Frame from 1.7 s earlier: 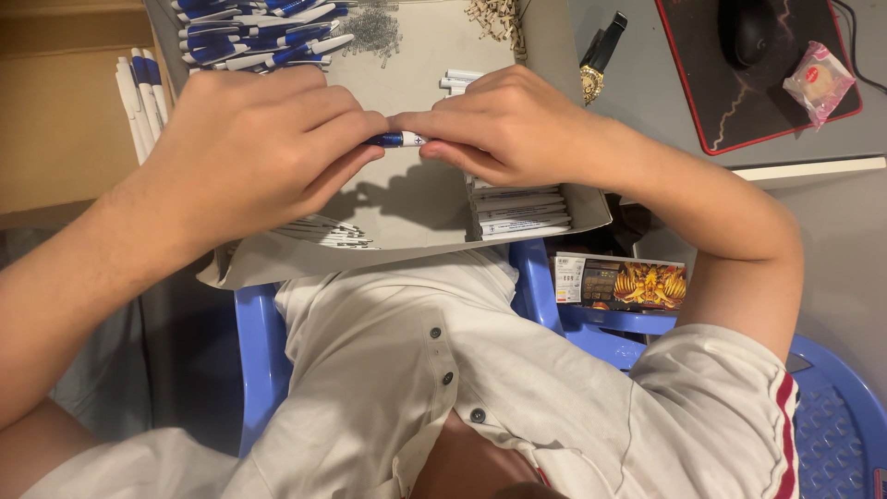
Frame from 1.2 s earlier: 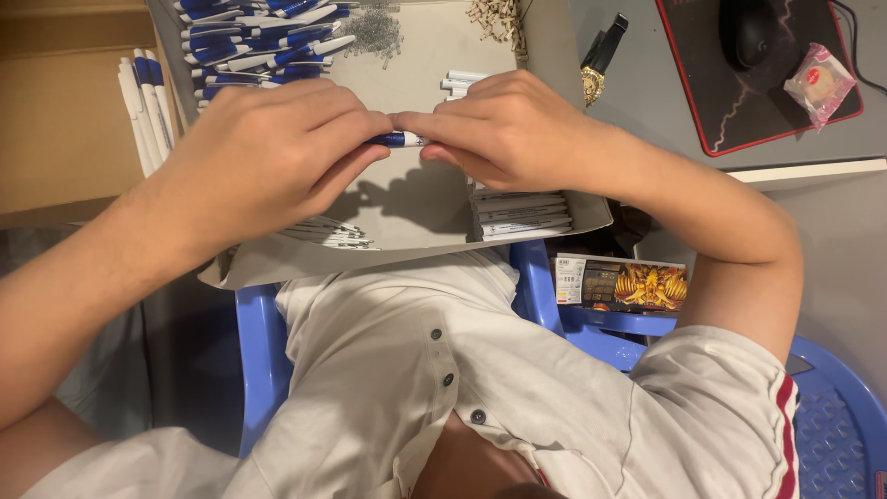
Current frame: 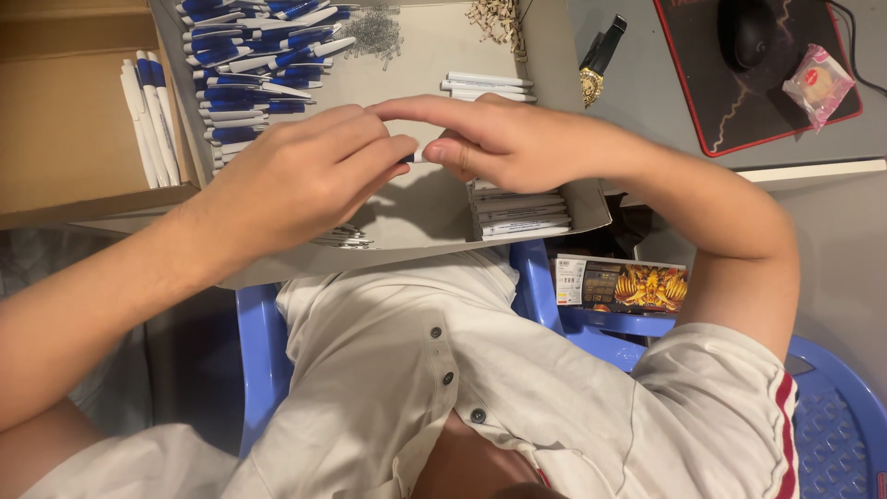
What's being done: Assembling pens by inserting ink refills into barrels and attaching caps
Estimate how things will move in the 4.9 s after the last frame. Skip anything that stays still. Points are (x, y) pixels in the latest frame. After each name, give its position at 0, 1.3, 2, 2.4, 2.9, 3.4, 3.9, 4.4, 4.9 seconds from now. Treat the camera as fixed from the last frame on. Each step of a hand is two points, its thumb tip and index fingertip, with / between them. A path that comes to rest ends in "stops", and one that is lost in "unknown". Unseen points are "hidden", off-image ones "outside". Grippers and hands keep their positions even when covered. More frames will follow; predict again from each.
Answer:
white pen with blue cap: (450, 155) (445, 163) (382, 159) (399, 159) (399, 161) (403, 159) (406, 164) stops
left hand: (402, 158)/(401, 153) (407, 165)/(409, 160) (335, 170)/(336, 165) (358, 171)/(358, 168) (357, 175)/(366, 162) (361, 174)/(368, 161) (367, 176)/(375, 166) (369, 182)/(375, 175) (373, 186)/(381, 171)
right hand: (431, 149)/(380, 110) (431, 165)/(373, 106) (479, 159)/(469, 137) (475, 151)/(474, 145) (477, 144)/(467, 148) (475, 137)/(482, 164) (473, 143)/(492, 173) (469, 149)/(484, 172) (467, 148)/(475, 165)

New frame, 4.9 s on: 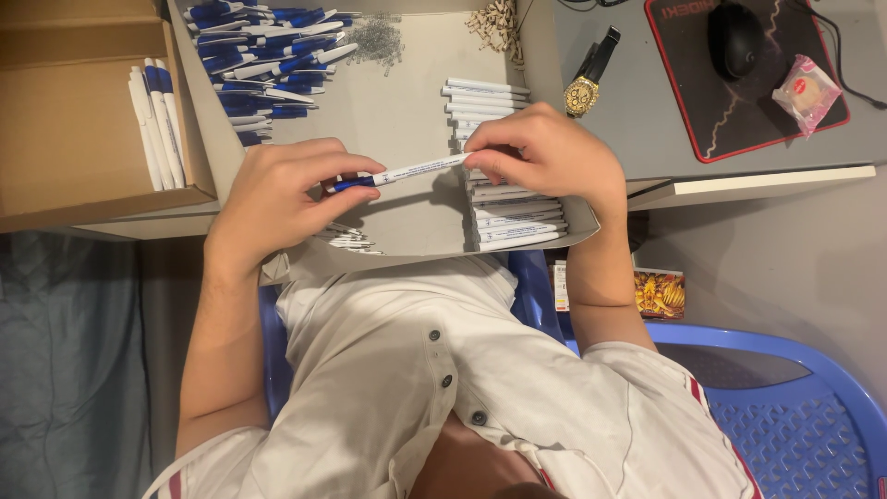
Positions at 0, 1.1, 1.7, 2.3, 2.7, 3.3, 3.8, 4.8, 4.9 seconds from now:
right hand: (468, 151)/(475, 168) (469, 171)/(500, 188) (469, 165)/(507, 199) (475, 161)/(471, 169) (471, 163)/(467, 174) (471, 170)/(476, 189) (469, 171)/(468, 168) (472, 163)/(496, 189) (470, 164)/(493, 187)

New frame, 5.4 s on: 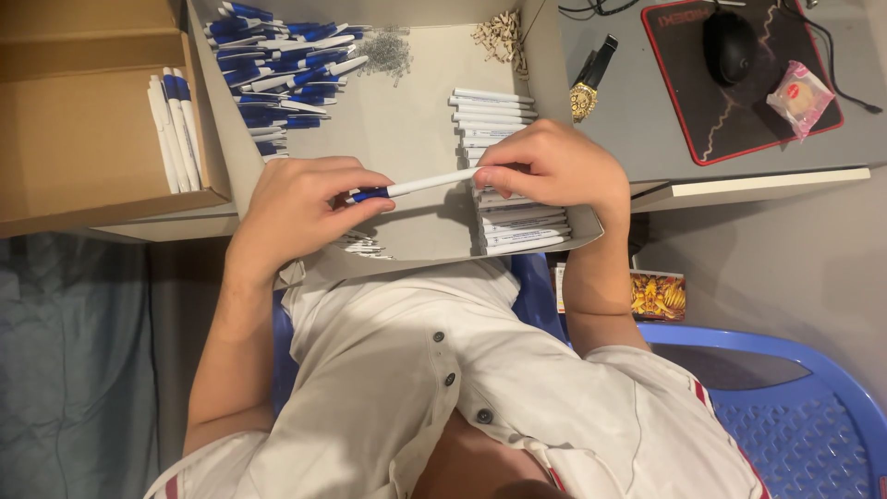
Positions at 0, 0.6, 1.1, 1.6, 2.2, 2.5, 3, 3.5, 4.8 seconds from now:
right hand: (479, 171)/(501, 191) (478, 169)/(495, 192) (477, 171)/(502, 193) (483, 166)/(501, 197) (479, 174)/(481, 184) (476, 171)/(503, 196) (480, 165)/(504, 192) (480, 174)/(482, 189) (477, 178)/(492, 195)

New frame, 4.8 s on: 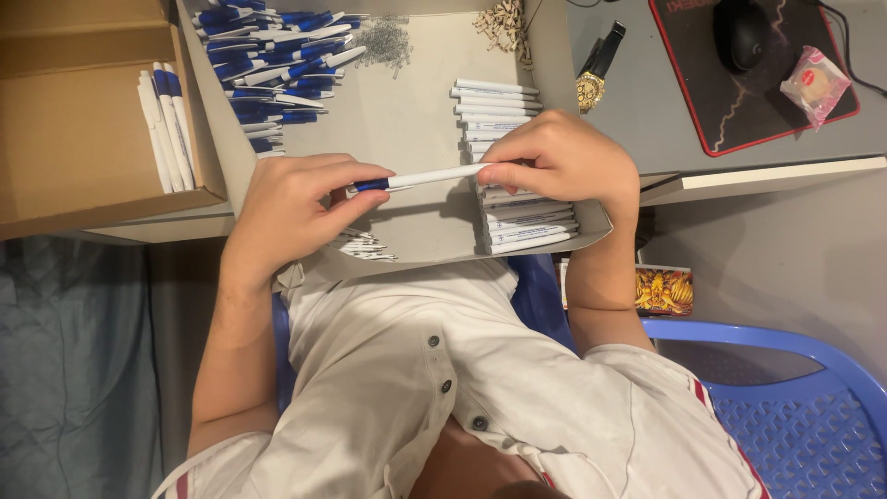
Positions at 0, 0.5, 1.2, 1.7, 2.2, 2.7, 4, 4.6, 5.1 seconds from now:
right hand: (480, 170)/(496, 188) (482, 164)/(501, 192) (480, 174)/(490, 186) (483, 169)/(504, 190) (481, 165)/(504, 194) (480, 174)/(475, 179) (481, 170)/(495, 185) (481, 165)/(474, 170) (482, 169)/(483, 182)

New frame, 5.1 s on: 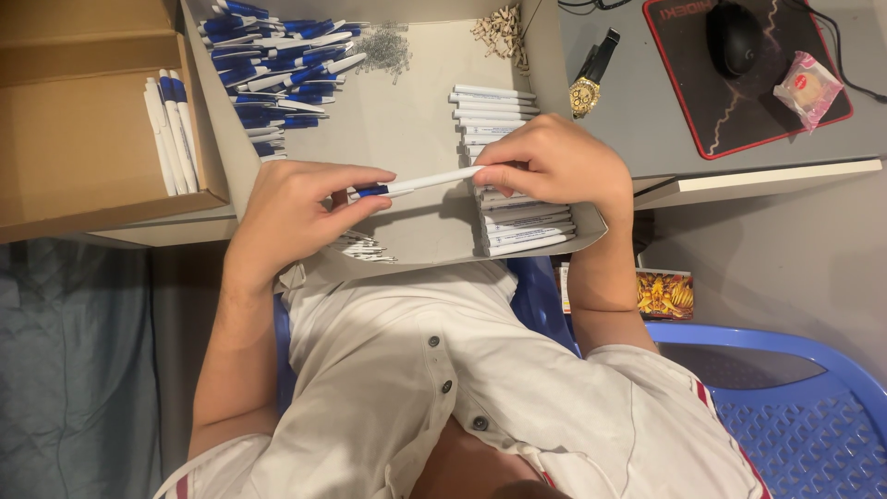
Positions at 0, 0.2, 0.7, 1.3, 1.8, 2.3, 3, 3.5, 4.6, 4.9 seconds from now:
white pen with blue cap: (423, 182) (423, 181) (424, 181) (424, 181) (424, 184) (425, 185) (362, 162) (71, 94) (151, 140) (153, 139)
left hand: (379, 197)/(390, 180) (379, 198)/(390, 181) (381, 197)/(391, 181) (381, 193)/(391, 185) (380, 197)/(391, 187) (379, 200)/(390, 187) (333, 168)/(320, 149) outside/(36, 121) (136, 116)/(129, 118) (156, 126)/(139, 112)
right hand: (480, 173)/(481, 185) (480, 170)/(483, 187) (478, 165)/(500, 194) (477, 179)/(474, 184) (476, 177)/(499, 199) (475, 175)/(499, 203) (480, 177)/(489, 188) stops

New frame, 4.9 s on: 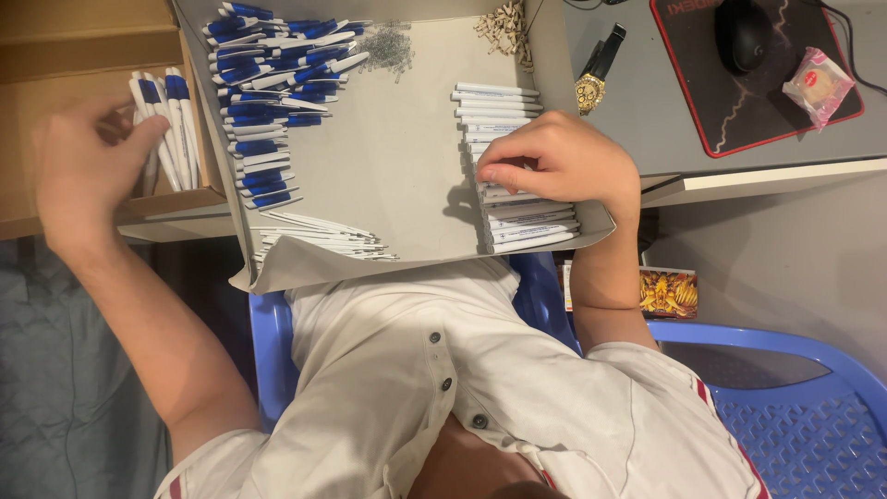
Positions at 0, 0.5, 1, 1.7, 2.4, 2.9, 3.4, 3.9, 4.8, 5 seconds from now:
left hand: (161, 120)/(144, 106) (168, 124)/(130, 94) (157, 127)/(114, 101) (199, 127)/(119, 102) (203, 58)/(180, 46) (346, 229)/(347, 222) (343, 243)/(343, 237) (346, 233)/(343, 236) (357, 211)/(335, 224) (395, 198)/(379, 205)
right hand: (485, 169)/(488, 181) (484, 170)/(487, 183) (484, 169)/(488, 182) (485, 170)/(488, 182) (483, 170)/(486, 181) (484, 168)/(481, 179) (484, 167)/(480, 178) (485, 170)/(477, 179) (473, 206)/(483, 214) (473, 180)/(479, 180)

